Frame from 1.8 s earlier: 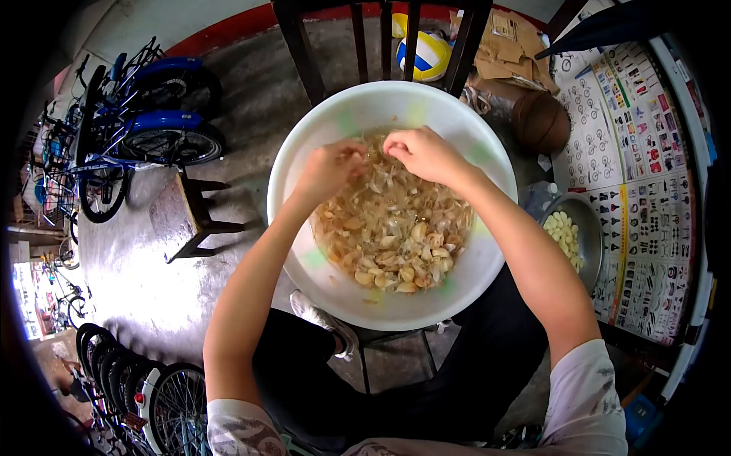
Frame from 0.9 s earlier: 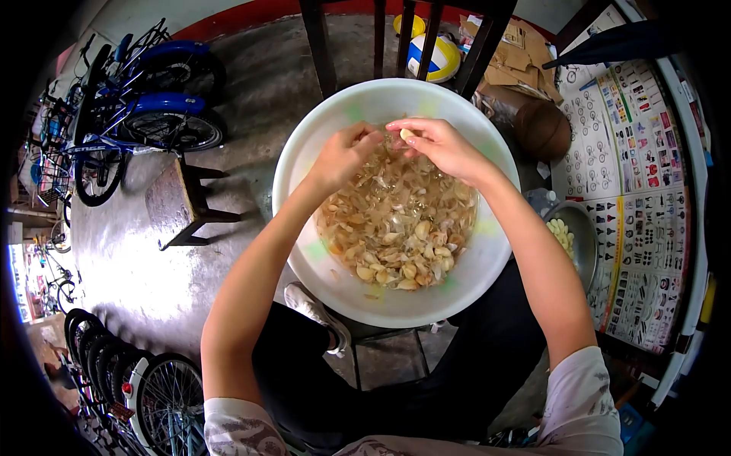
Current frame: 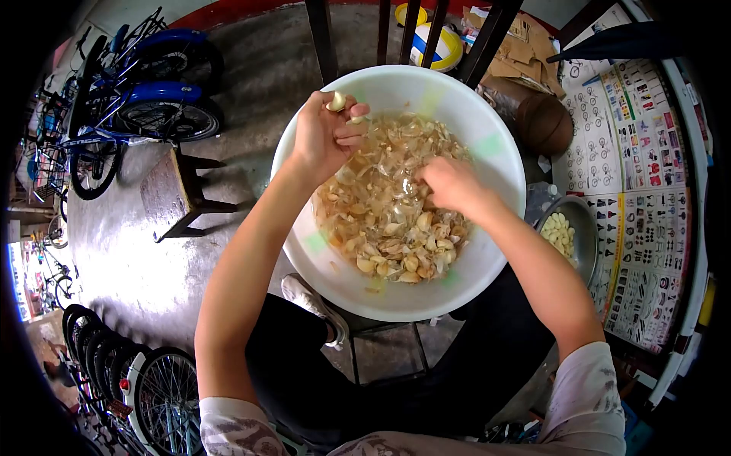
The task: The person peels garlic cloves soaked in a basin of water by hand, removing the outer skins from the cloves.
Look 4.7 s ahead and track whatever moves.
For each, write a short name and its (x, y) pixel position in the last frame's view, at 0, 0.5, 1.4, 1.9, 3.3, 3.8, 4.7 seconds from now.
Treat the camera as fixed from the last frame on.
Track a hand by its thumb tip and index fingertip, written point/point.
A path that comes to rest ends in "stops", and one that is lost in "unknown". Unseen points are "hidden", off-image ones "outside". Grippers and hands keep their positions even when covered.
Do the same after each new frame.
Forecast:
garlic clove: (336, 103) (327, 126) hidden hidden hidden hidden hidden
garlic clove: hidden (423, 168) (388, 157) (386, 161) (389, 161) (382, 164) (369, 154)
left hand: (338, 94)/(341, 106) (311, 113)/(322, 113) (381, 153)/(386, 161) (376, 151)/(383, 171) (393, 167)/(396, 159) (368, 157)/(381, 151) (359, 147)/(370, 154)
right hand: (437, 191)/(428, 184) (425, 166)/(415, 161) (404, 157)/(396, 158) (406, 158)/(401, 155) (407, 169)/(404, 161) (400, 166)/(398, 156) (417, 173)/(400, 158)

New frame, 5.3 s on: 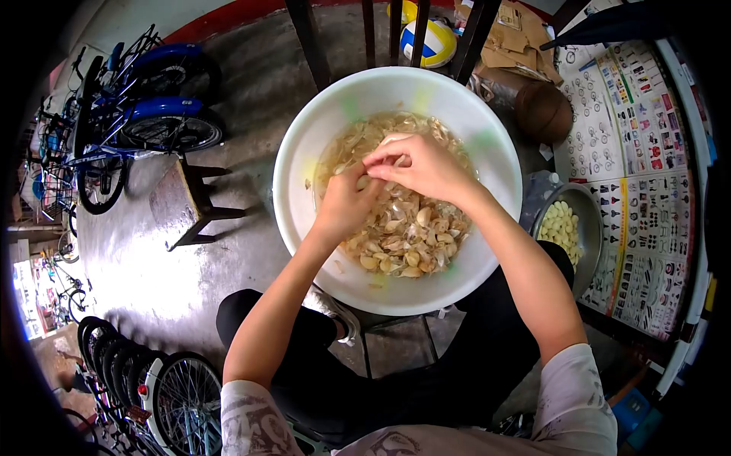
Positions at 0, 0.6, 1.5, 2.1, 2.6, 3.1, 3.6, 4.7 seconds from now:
garlic clove: (345, 154) (324, 151) (286, 146) (294, 143) hidden hidden hidden hidden
left hand: (384, 173)/(379, 173) (328, 144)/(335, 152) (290, 140)/(296, 142) (292, 134)/(303, 143) (316, 135)/(325, 139) (345, 143)/(349, 136) (346, 136)/(345, 128) (357, 142)/(353, 136)
right hand: (375, 175)/(372, 167) (422, 151)/(410, 143) (403, 139)/(398, 124) (397, 153)/(386, 124) (380, 135)/(376, 124) (373, 135)/(369, 124) (364, 134)/(357, 130) (365, 141)/(360, 127)

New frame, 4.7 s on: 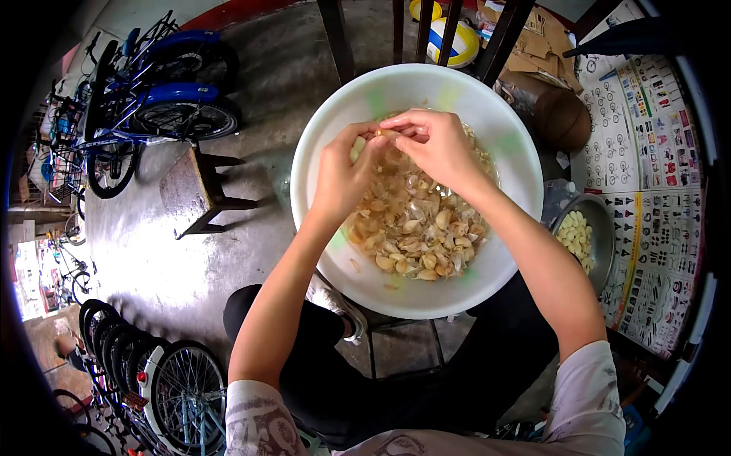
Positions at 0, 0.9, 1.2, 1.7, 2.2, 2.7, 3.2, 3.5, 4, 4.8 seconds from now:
garlic clove: (382, 133) (390, 151) (387, 140) (377, 132) (392, 143) (387, 132) (387, 138) (389, 140) (359, 123) (391, 141)
left hand: (382, 139)/(378, 132) (396, 160)/(391, 148) (387, 142)/(387, 140) (379, 135)/(382, 133) (392, 154)/(389, 139) (385, 142)/(383, 132) (387, 148)/(385, 134) (387, 149)/(387, 131) (351, 126)/(368, 119) (383, 150)/(387, 132)
right hand: (391, 138)/(385, 123) (405, 152)/(406, 143) (406, 143)/(407, 138) (412, 123)/(406, 114) (402, 137)/(401, 136) (397, 135)/(396, 135) (400, 138)/(395, 130) (400, 140)/(397, 131) stops

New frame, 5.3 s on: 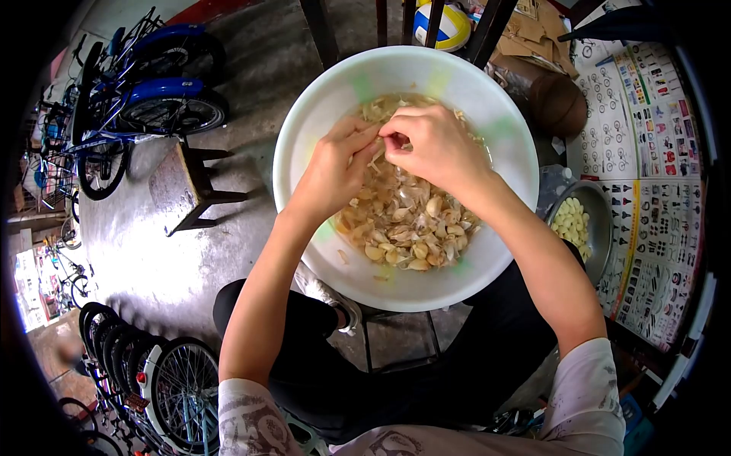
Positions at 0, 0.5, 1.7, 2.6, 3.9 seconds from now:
garlic clove: hidden hidden (388, 157) (384, 154) (334, 110)
left hand: (373, 147)/(381, 133) (375, 143)/(378, 117) (378, 162)/(374, 152) (380, 156)/(380, 149) (324, 111)/(339, 97)
right hand: (393, 140)/(387, 130) (384, 140)/(384, 133) (398, 151)/(391, 145) (399, 156)/(399, 145) (427, 178)/(414, 175)

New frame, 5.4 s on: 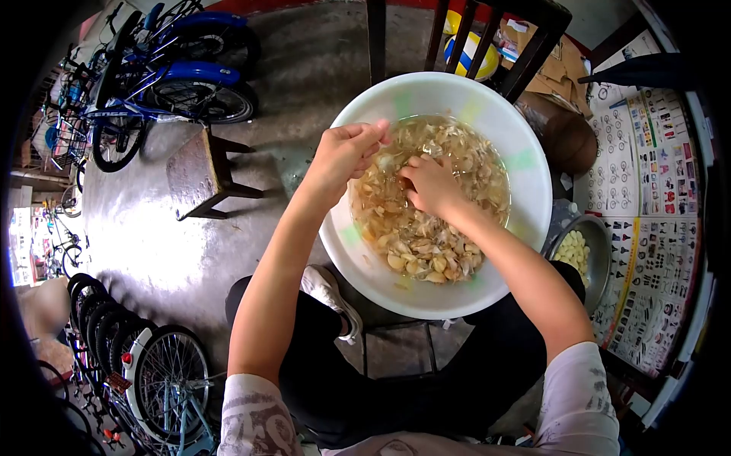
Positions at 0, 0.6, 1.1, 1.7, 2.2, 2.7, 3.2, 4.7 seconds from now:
left hand: (381, 120)/(384, 141) (388, 166)/(381, 165) (401, 169)/(393, 164) (404, 184)/(392, 174) (422, 159)/(421, 165) (417, 165)/(415, 164) (414, 154)/(415, 174) (406, 154)/(396, 156)
right hand: (413, 189)/(406, 179) (419, 151)/(411, 149) (426, 155)/(422, 140) (423, 157)/(428, 141) (425, 154)/(425, 148) (429, 156)/(430, 154) (433, 163)/(431, 159) (424, 143)/(431, 140)

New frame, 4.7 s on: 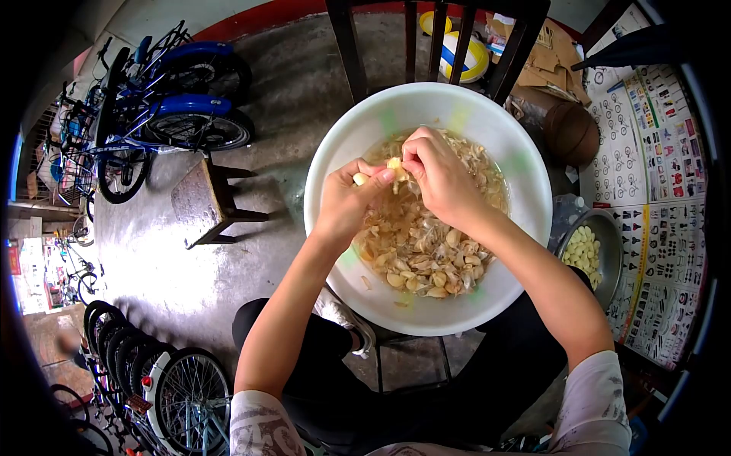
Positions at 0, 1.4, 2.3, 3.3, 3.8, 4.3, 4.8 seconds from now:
garlic clove: (394, 164) (396, 168) (393, 174) (396, 176) (379, 169) (365, 162) (389, 178)
left hand: (391, 174)/(380, 178) (400, 181)/(391, 163) (394, 186)/(387, 165) (402, 192)/(393, 169) (373, 160)/(381, 159) (348, 152)/(362, 151) (375, 163)/(386, 164)
right hand: (406, 162)/(413, 158) (411, 171)/(416, 166) (403, 179)/(403, 167) (406, 181)/(406, 175) (410, 179)/(408, 174) (415, 163)/(413, 164) (393, 188)/(392, 171)

